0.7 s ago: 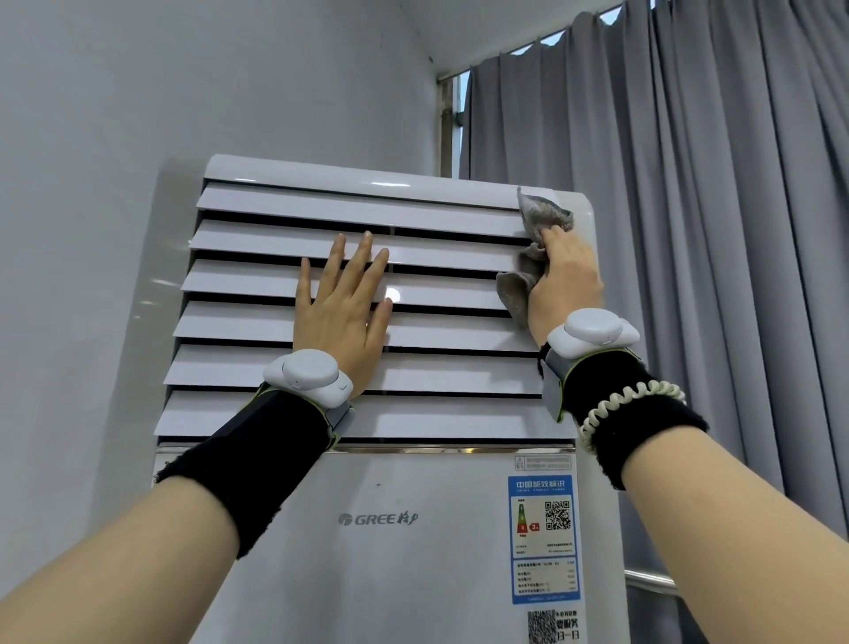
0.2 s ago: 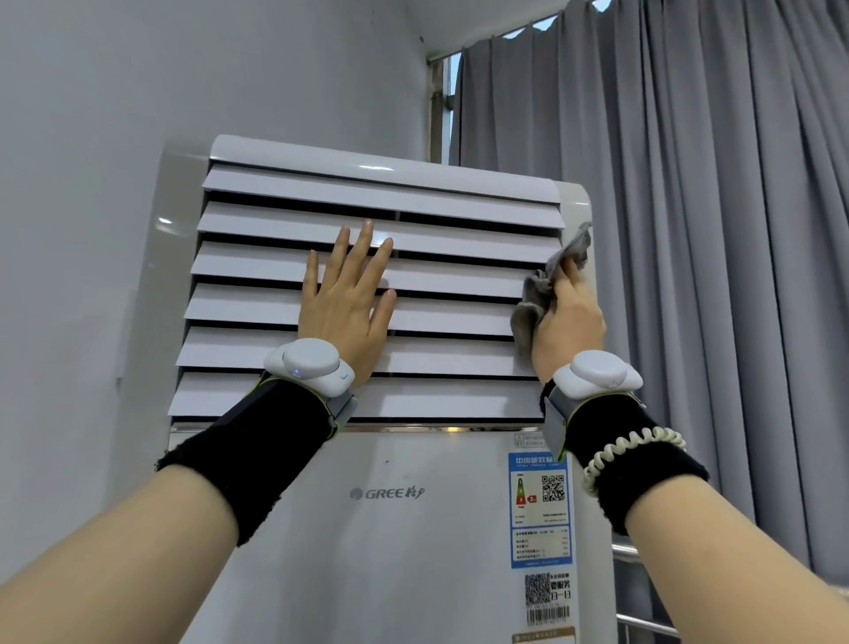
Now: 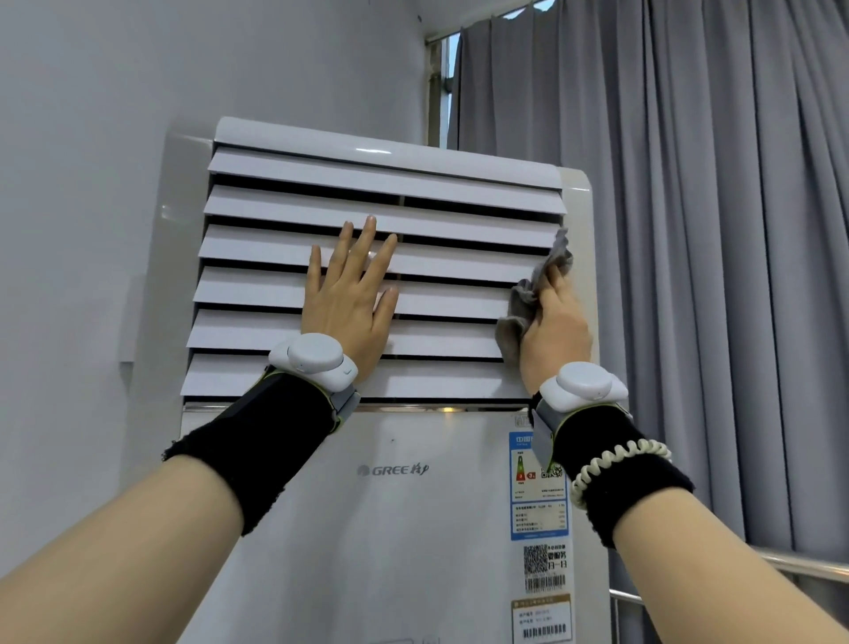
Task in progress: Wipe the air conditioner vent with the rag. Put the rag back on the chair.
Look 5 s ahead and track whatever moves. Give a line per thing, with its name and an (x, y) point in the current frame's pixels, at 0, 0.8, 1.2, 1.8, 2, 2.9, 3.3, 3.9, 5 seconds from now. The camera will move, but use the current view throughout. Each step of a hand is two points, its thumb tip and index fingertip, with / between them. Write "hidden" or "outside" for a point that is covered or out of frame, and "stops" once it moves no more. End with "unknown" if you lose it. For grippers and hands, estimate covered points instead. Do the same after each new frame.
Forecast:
gray cleaning rag: (533, 295) (410, 399) (332, 461) (180, 581) (160, 577) outside outside hidden hidden
left hand: (387, 282)/(390, 230) (409, 362)/(398, 351) (300, 371)/(303, 371) (194, 429)/(195, 440) (141, 434)/(149, 439) outside unknown
right hand: (539, 313)/(540, 268) (432, 390)/(415, 352) (345, 445)/(336, 401) (215, 530)/(250, 558) (203, 563)/(234, 587) (144, 582)/(176, 601) outside unknown

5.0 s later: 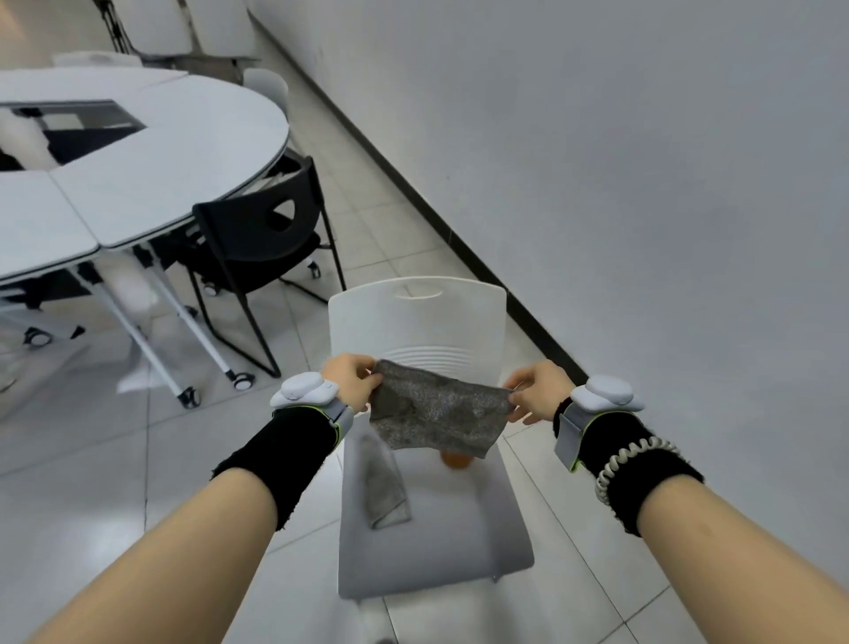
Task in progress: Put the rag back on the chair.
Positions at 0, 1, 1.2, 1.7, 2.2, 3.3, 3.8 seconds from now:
gray cleaning rag: (438, 410) (401, 478) (397, 473) (403, 535) (403, 520) (382, 485) (399, 483)
left hand: (374, 374)/(379, 379) (352, 482)/(359, 483) (350, 467)/(356, 464) (351, 503)/(352, 514) (354, 544)/(364, 528) (338, 463)/(342, 459) (366, 427)/(366, 412)
right hand: (519, 400)/(504, 396) (448, 457)/(440, 458) (442, 452)/(434, 450) (446, 482)/(442, 487) (447, 502)/(446, 500) (414, 473)/(414, 468) (420, 492)/(429, 492)

